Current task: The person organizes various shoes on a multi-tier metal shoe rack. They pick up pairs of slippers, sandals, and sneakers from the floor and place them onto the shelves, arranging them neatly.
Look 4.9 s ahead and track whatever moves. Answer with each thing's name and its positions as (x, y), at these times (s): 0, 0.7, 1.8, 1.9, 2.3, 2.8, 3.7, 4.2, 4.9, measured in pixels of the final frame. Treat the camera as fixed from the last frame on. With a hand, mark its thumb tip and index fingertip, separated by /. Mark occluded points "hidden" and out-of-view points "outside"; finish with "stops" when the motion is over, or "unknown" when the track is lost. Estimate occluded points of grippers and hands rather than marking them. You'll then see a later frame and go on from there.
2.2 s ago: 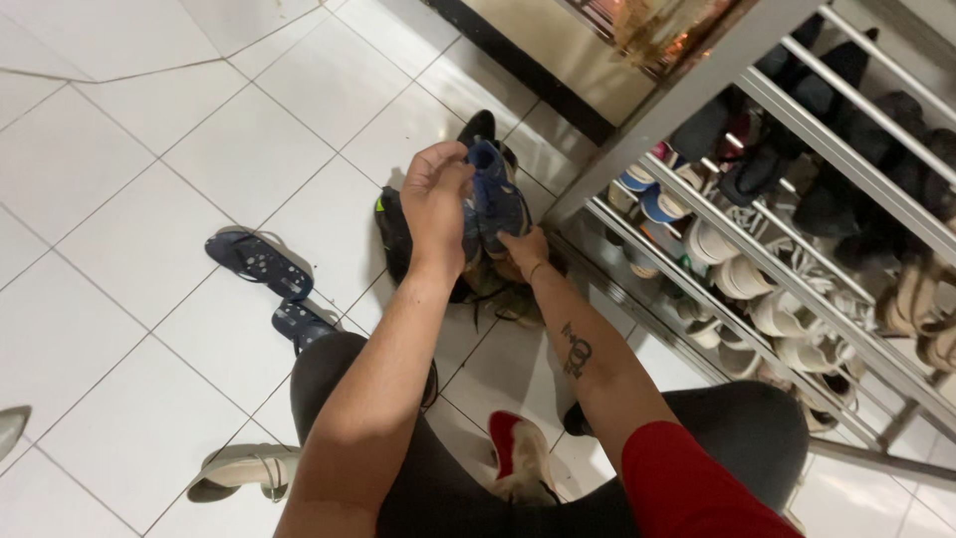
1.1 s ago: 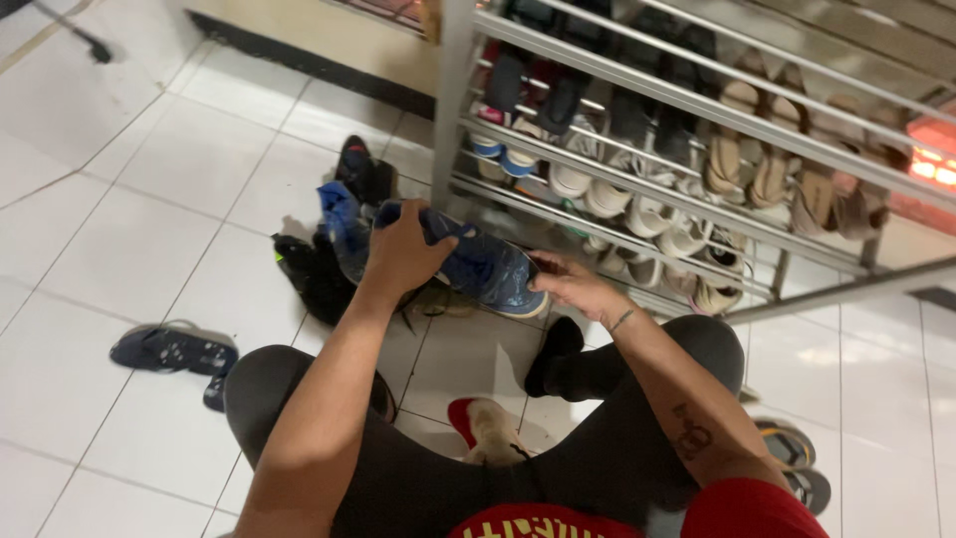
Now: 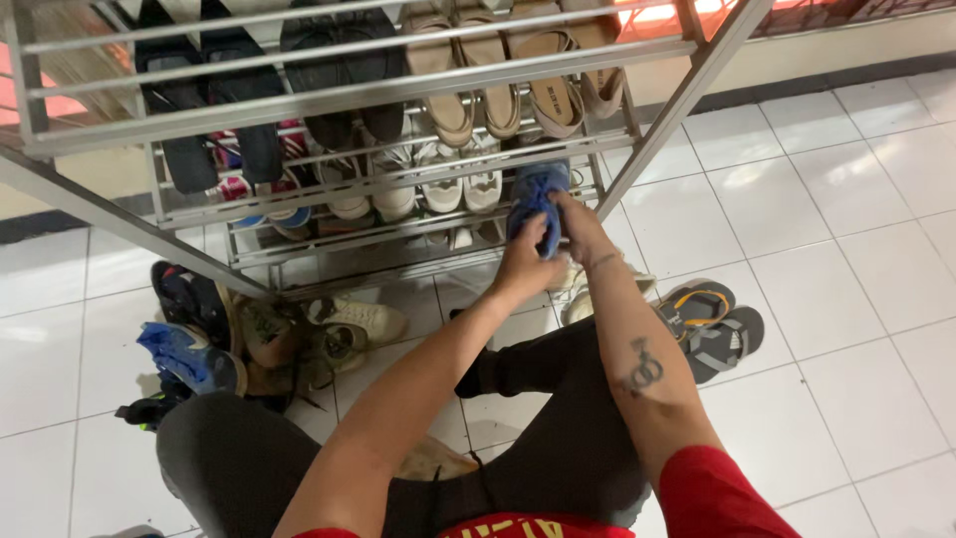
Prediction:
blue sneaker with tan heel: (538, 202) (534, 176) (553, 179) stops
blue sneaker with white swoosh: (191, 359) (191, 359) (191, 364) (189, 364) (173, 368) (281, 305) (633, 232) (621, 175) (614, 156)
left hand: (562, 257)/(545, 215) (453, 272)/(450, 248) (229, 384)/(242, 388) (226, 389)/(236, 391) (178, 433)/(184, 420) (200, 351)/(204, 319) (535, 231)/(535, 211) (562, 231)/(558, 209) (531, 230)/(529, 208)
right hand: (553, 196)/(546, 202) (566, 154)/(568, 162) (291, 322)/(301, 316) (285, 324)/(294, 315) (236, 315)/(246, 302) (347, 258)/(350, 231) (669, 283)/(656, 284) (631, 190)/(623, 203) (598, 163)/(615, 159)

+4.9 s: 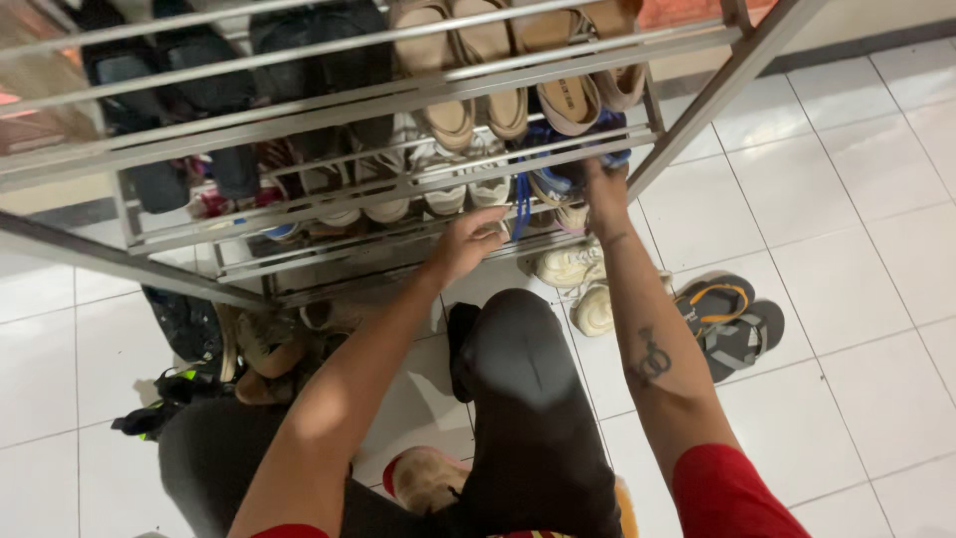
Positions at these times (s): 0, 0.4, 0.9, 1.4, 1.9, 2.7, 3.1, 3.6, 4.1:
black lace-up sneaker with pale sole: (206, 332) (206, 332) (206, 332) (206, 332) (206, 332) (199, 307) (130, 336) (71, 411) (206, 200)
left hand: (505, 234)/(506, 208) (412, 222)/(420, 218) (245, 309)/(271, 331) (266, 370)/(268, 365) (226, 361)/(242, 361) (223, 347)/(233, 347) (193, 380)/(195, 375) (198, 452)/(192, 442) (268, 333)/(281, 301)
right hand: (585, 155)/(606, 149) (527, 199)/(537, 183) (414, 242)/(420, 250) (281, 368)/(284, 355) (306, 347)/(314, 335) (318, 338)/(325, 330) (237, 363)/(247, 351) (90, 402)/(58, 311) (267, 215)/(286, 117)

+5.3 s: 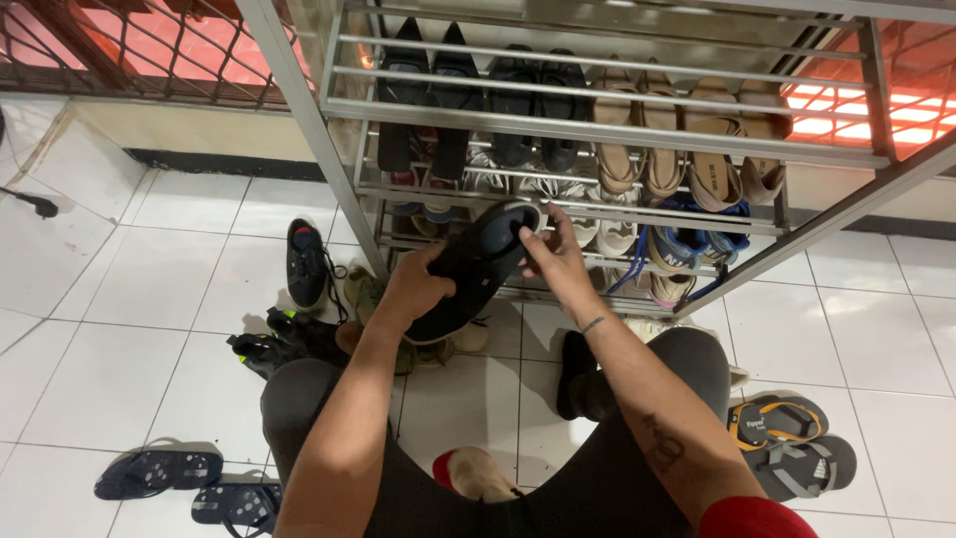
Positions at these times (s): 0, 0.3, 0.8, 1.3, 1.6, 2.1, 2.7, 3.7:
black lace-up sneaker with pale sole: (471, 272) (474, 292) (497, 326) (486, 334) (474, 347) (480, 355) (466, 325) (466, 325)
left hand: (453, 288)/(451, 243) (449, 298)/(453, 269) (422, 347)/(416, 330) (399, 356)/(393, 352) (396, 352)/(391, 355) (364, 340)/(358, 338) (291, 356)/(270, 344) (292, 352)/(285, 363)
right hand: (524, 237)/(543, 210) (519, 253)/(532, 250) (520, 293)/(529, 270) (490, 309)/(476, 286) (465, 310)/(466, 292) (447, 318)/(451, 304) (323, 350)/(325, 343) (341, 362)/(340, 347)

